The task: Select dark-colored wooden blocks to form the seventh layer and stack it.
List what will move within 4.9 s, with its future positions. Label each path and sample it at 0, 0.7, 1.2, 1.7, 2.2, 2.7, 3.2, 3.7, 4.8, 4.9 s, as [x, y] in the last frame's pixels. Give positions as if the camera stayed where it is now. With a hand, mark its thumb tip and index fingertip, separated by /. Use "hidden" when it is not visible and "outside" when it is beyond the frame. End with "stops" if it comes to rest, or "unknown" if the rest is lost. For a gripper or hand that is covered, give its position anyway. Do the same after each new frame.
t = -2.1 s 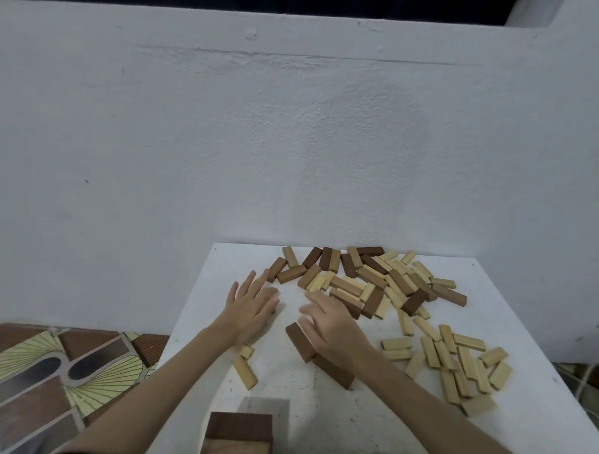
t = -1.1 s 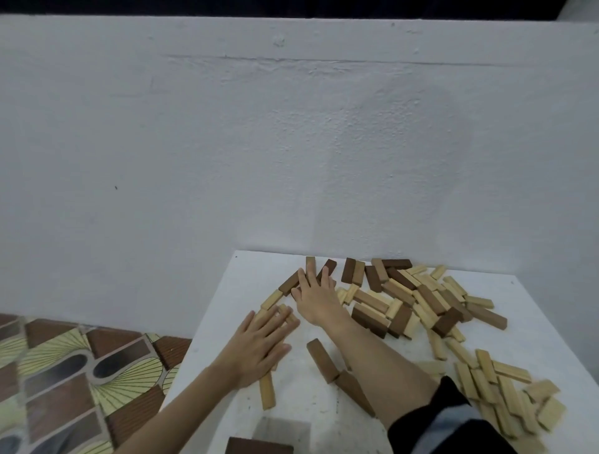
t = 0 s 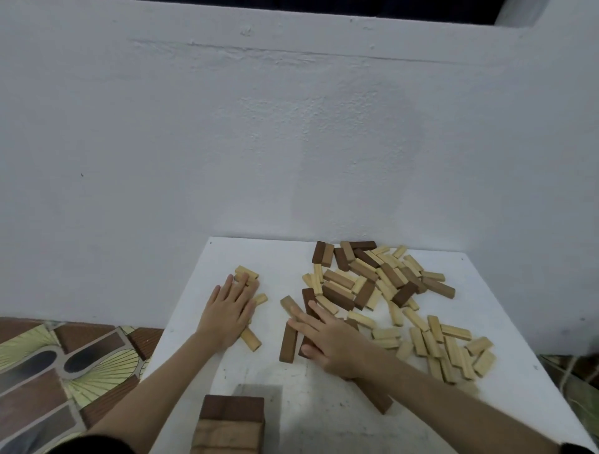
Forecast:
dark brown wooden block: [294, 333] [294, 333] [294, 333] [294, 333] [326, 369] [365, 413] [364, 433] stops
dark brown wooden block: [374, 394] [374, 394] [374, 394] [374, 394] [378, 392] [391, 406] [377, 422] [380, 427] [383, 428] [385, 428]
dark brown wooden block: [307, 347] [316, 342] [316, 342] [316, 342] [316, 342] [316, 342] [321, 339] [346, 414] [349, 418] [350, 418]
grayish tan wooden block: [292, 308] [304, 313] stops
left hand: [248, 303]/[250, 274] [283, 332]/[274, 288] [282, 308]/[274, 280] [383, 366]/[372, 330] [345, 387]/[357, 348] [376, 401]/[354, 388] [334, 383]/[328, 340] [344, 436]/[354, 386] outside/[362, 381] outside/[365, 383]
right hand: [299, 346]/[289, 315] [375, 340]/[368, 301] [372, 330]/[369, 307] [405, 376]/[396, 353] [376, 406]/[381, 363] [386, 419]/[392, 385] [373, 451]/[378, 388] outside/[375, 383] outside/[371, 390] outside/[370, 393]

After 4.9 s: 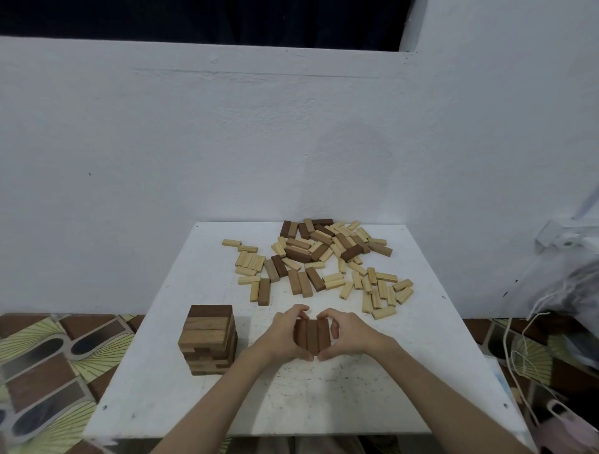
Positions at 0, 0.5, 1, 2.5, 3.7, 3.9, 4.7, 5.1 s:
dark brown wooden block: [312, 337] [313, 336] [313, 335] [219, 304] [203, 320] stops
dark brown wooden block: [324, 335] [324, 335] [325, 334] [234, 303] [219, 319] stops
dark brown wooden block: [300, 333] [301, 333] [302, 332] [205, 302] [187, 321] stops
left hand: [317, 359]/[311, 308] [314, 357]/[309, 306] [317, 356]/[309, 305] [213, 325]/[219, 267] [191, 297]/[186, 266] [175, 261]/[181, 304] [198, 314]/[192, 264] [198, 354]/[213, 275]
right hand: [316, 355]/[316, 316] [317, 354]/[318, 318] [317, 353]/[316, 317] [215, 322]/[230, 278] [210, 310]/[238, 271] [236, 261]/[248, 284] [211, 316]/[242, 269] [200, 361]/[212, 265]

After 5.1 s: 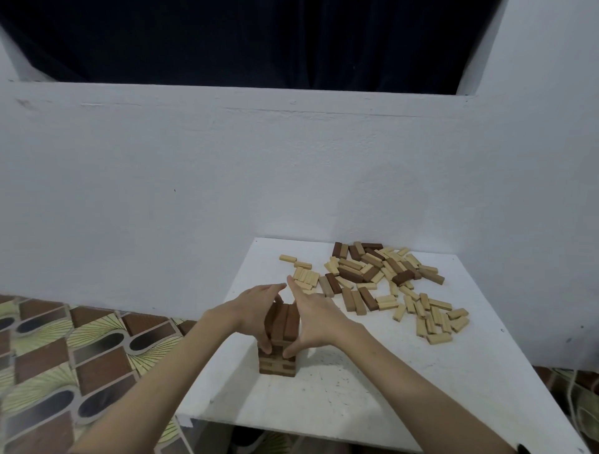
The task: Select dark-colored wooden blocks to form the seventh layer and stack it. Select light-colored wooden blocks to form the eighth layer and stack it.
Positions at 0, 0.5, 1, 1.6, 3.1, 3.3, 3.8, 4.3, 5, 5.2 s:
medium brown wooden block: hidden hidden hidden hidden [361, 340] [373, 363] [376, 361] [378, 356] stops
light brown wooden block: [348, 300] [348, 300] [348, 300] [348, 300] [367, 324] [377, 342] [377, 342] [380, 344] stops
light brown wooden block: [359, 302] [359, 302] [359, 302] [359, 302] [373, 319] [378, 333] stops
left hand: [273, 351]/[284, 283] [274, 349]/[284, 286] [277, 350]/[286, 283] [357, 297]/[360, 286] [348, 346]/[356, 321] [360, 364]/[366, 339] [369, 364]/[355, 325] [371, 364]/[355, 321] [373, 360]/[356, 330] [372, 360]/[356, 329]
right hand: [278, 356]/[288, 273] [275, 349]/[284, 270] [277, 348]/[289, 266] [370, 323]/[366, 297] [372, 335]/[366, 316] [389, 353]/[374, 320] [383, 372]/[384, 320] [390, 367]/[390, 324] [389, 360]/[397, 329] [394, 357]/[399, 330]

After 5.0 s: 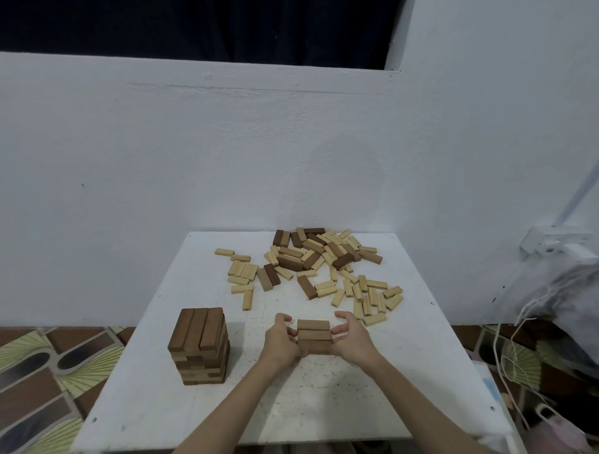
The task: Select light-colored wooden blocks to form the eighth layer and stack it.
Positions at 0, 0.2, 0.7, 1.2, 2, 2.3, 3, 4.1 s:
medium brown wooden block: [315, 346] [315, 346] [315, 346] [315, 347] [315, 347] [316, 347] [314, 348] [309, 319]
light brown wooden block: [314, 335] [314, 335] [314, 335] [314, 335] [315, 336] [315, 335] [314, 335] [308, 308]
light brown wooden block: [314, 325] [313, 325] [313, 325] [314, 325] [315, 325] [314, 325] [314, 325] [309, 298]
left hand: [308, 352]/[293, 322] [307, 352]/[293, 321] [299, 344]/[291, 322] [301, 344]/[291, 321] [301, 344]/[290, 322] [303, 346]/[291, 323] [301, 345]/[291, 323] [297, 321]/[283, 293]
right hand: [324, 349]/[334, 315] [329, 345]/[335, 316] [331, 343]/[337, 317] [332, 341]/[338, 319] [328, 343]/[337, 322] [327, 343]/[337, 323] [329, 342]/[337, 324] [325, 316]/[334, 296]

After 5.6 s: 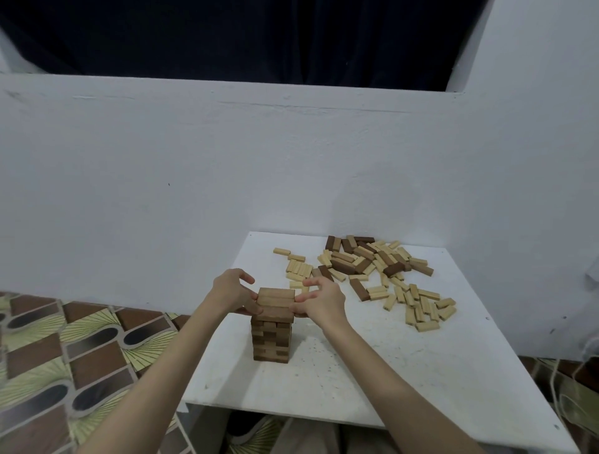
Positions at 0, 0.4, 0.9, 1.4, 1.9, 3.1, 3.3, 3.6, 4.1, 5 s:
left hand: [261, 314]/[255, 286] [261, 312]/[253, 285] [264, 334]/[279, 269] [262, 335]/[280, 282] [261, 334]/[278, 282] [261, 249]/[250, 290] [262, 250]/[258, 293] [261, 249]/[253, 290] [265, 253]/[255, 277] [263, 335]/[272, 267]
right hand: [294, 308]/[302, 287] [290, 307]/[301, 286] [299, 306]/[287, 264] [278, 334]/[291, 264] [274, 332]/[284, 264] [309, 258]/[283, 294] [305, 256]/[270, 290] [306, 258]/[287, 288] [304, 255]/[294, 278] [263, 333]/[274, 256]

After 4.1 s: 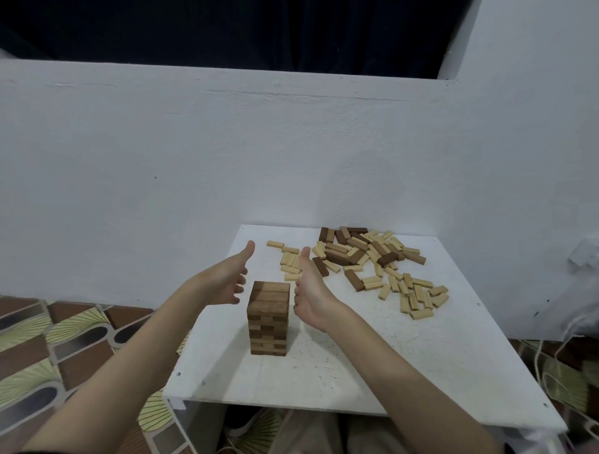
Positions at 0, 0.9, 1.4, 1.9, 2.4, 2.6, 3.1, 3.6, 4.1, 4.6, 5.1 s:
left hand: [260, 246]/[250, 271] [260, 329]/[268, 260] [261, 331]/[265, 259] [249, 247]/[252, 266] [247, 261]/[284, 292] [248, 262]/[284, 294] [243, 261]/[269, 284] [262, 266]/[253, 263] [262, 327]/[269, 262] [263, 325]/[271, 262] [331, 271]/[327, 249]
right hand: [301, 248]/[290, 270] [261, 327]/[269, 249] [260, 326]/[271, 248] [303, 245]/[297, 254] [302, 262]/[262, 279] [298, 259]/[266, 276] [298, 267]/[285, 270] [303, 258]/[300, 257] [270, 324]/[282, 250] [268, 323]/[279, 248] [346, 297]/[345, 259]

